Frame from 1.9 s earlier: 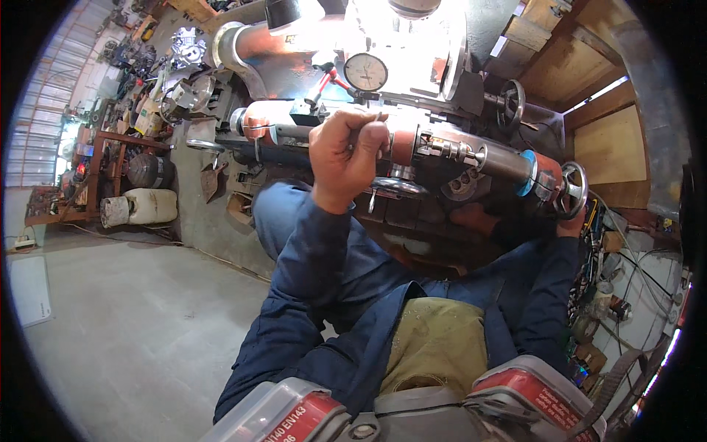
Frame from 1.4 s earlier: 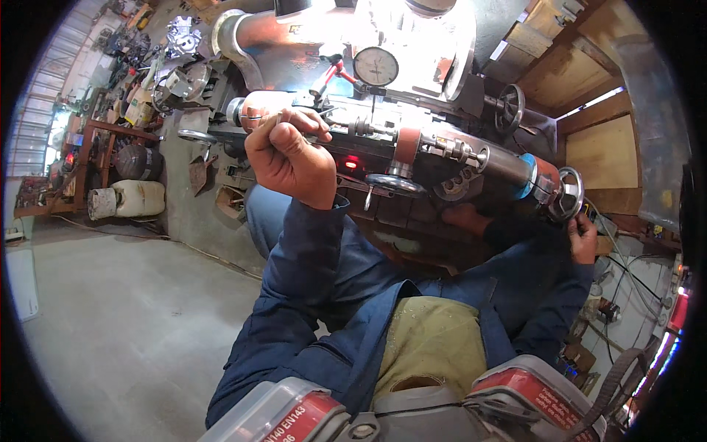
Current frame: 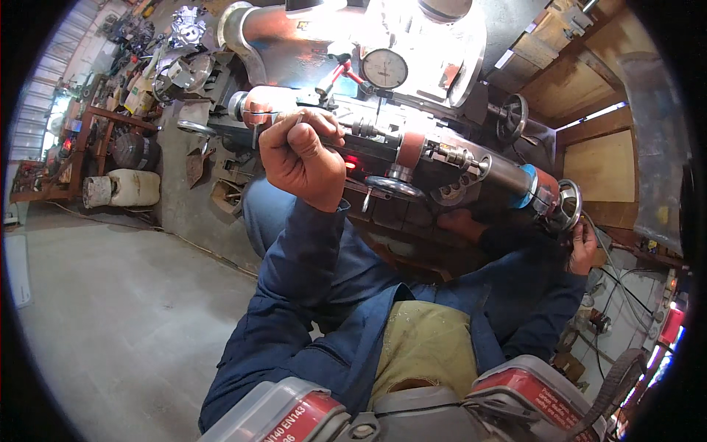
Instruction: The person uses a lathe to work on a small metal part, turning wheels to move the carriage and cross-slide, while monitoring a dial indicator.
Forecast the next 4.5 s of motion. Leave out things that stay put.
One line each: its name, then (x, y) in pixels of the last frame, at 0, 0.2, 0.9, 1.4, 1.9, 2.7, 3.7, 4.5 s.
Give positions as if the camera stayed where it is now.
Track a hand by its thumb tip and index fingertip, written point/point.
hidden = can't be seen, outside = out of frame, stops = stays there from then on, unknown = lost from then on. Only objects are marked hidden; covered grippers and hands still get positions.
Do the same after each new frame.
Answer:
left hand: (300, 131)/(297, 115) (301, 131)/(297, 116) (297, 131)/(294, 117) (297, 132)/(296, 116) (300, 131)/(298, 116) (307, 130)/(303, 113) (369, 160)/(373, 146) (381, 134)/(384, 138)
right hand: (578, 224)/(572, 218) (588, 210)/(581, 206) (579, 183)/(572, 185) (566, 193)/(564, 192) (558, 218)/(556, 215) (590, 208)/(581, 205) (591, 204)/(589, 192) (459, 81)/(464, 47)

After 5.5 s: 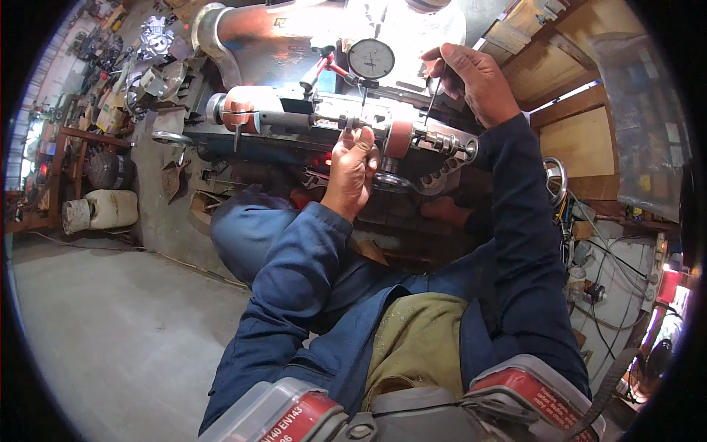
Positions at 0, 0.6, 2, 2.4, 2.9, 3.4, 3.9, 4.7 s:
thin dark hex key: (434, 97) (441, 73) (445, 100) (438, 106) (432, 120) (437, 98) (431, 109) (432, 99)
left hand: (366, 127)/(367, 131) (372, 130)/(371, 131) (372, 125)/(374, 130) (368, 126)/(369, 133) (367, 128)/(367, 128) (369, 127)/(366, 121) stops
right hand: (446, 48)/(427, 58) (462, 33)/(453, 42) (467, 61)/(453, 50) (453, 64)/(441, 56) (445, 96)/(434, 84) (458, 62)/(426, 67) (446, 72)/(429, 87) (432, 51)/(437, 68)

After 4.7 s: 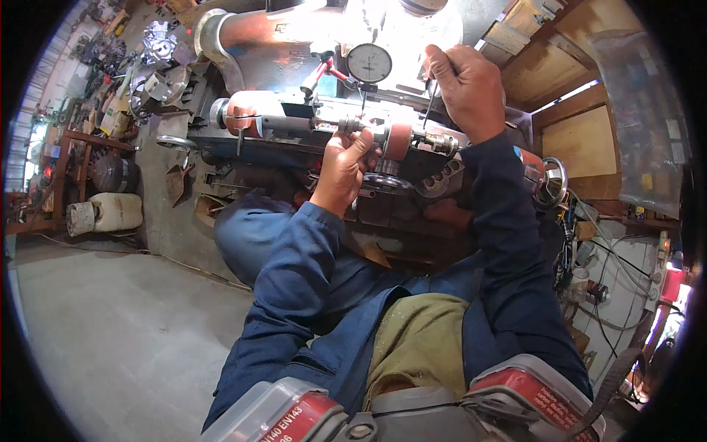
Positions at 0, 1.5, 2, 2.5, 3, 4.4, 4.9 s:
thin dark hex key: (431, 102) hidden hidden hidden hidden (441, 116) (434, 116)
left hand: (367, 129)/(365, 121) (364, 128)/(357, 135) (367, 129)/(363, 129) (370, 130)/(367, 121) (372, 131)/(369, 123) (372, 129)/(368, 124) (374, 130)/(370, 135)
right hand: (430, 54)/(436, 70) (572, 168)/(563, 167) (547, 179)/(543, 176) (553, 203)/(549, 199) (597, 169)/(598, 160) (427, 116)/(428, 110) (427, 115)/(431, 112)

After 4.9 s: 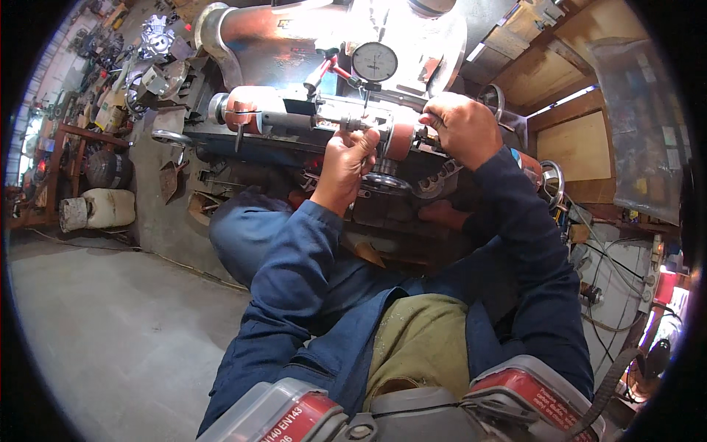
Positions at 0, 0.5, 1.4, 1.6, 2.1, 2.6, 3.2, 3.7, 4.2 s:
right hand: (428, 116)/(431, 113) (428, 118)/(432, 112) (564, 145)/(568, 139) (577, 186)/(575, 183) (566, 173)/(562, 170) (548, 177)/(546, 173) (550, 208)/(550, 201) (569, 195)/(563, 190) (570, 173)/(561, 172)

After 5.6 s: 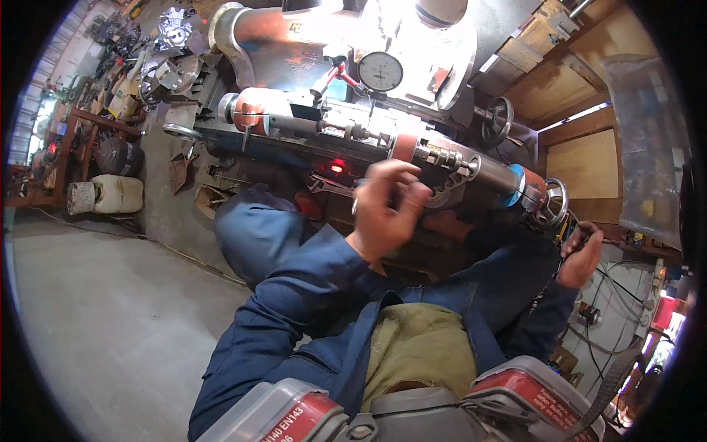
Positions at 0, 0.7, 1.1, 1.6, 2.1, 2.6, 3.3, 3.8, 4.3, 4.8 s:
steel camshaft workpiece: (379, 137) (378, 137) (380, 139) (434, 155) (434, 155) (434, 155) (381, 138) stops
left hand: (420, 188)/(412, 168) (369, 130)/(365, 127) (376, 136)/(372, 130) (384, 143)/(377, 139) (384, 142)/(379, 141) (381, 144)/(377, 142) (431, 190)/(432, 185) (445, 248)/(446, 239) (441, 244)/(440, 236) (439, 242)/(438, 233)
right hand: (590, 232)/(574, 221) (564, 183)/(566, 178) (562, 200)/(565, 189) (562, 205)/(568, 193) (563, 205)/(569, 192) (563, 204)/(568, 191) (543, 209)/(544, 201) (569, 211)/(566, 206) (566, 186)/(561, 186) (545, 201)/(544, 196)

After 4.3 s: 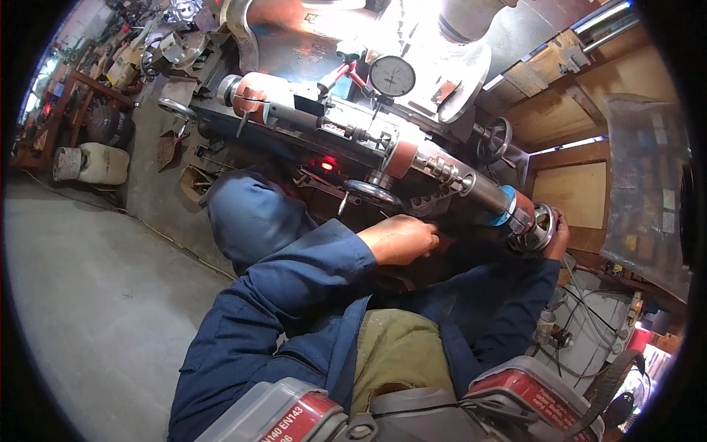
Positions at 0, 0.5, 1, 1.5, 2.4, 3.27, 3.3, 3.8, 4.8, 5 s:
thin dark hex key: (386, 215) (384, 212) (383, 211) (382, 211) (382, 210) (382, 210) (382, 210) (402, 192) (455, 142) (445, 135)
left hand: (423, 254)/(423, 245) (421, 251)/(421, 243) (421, 250)/(421, 243) (418, 249)/(418, 242) (417, 249)/(418, 242) (416, 245)/(421, 240) (415, 245)/(421, 240) (423, 243)/(429, 239) (372, 146)/(371, 143) (378, 143)/(380, 143)
right hand: (553, 210)/(548, 209) (530, 223)/(529, 217) (528, 243)/(527, 236) (558, 234)/(551, 228) (550, 207)/(541, 209) (549, 245)/(542, 237) (552, 242)/(545, 235) (556, 210)/(547, 208) (452, 140)/(449, 131) (437, 138)/(434, 132)

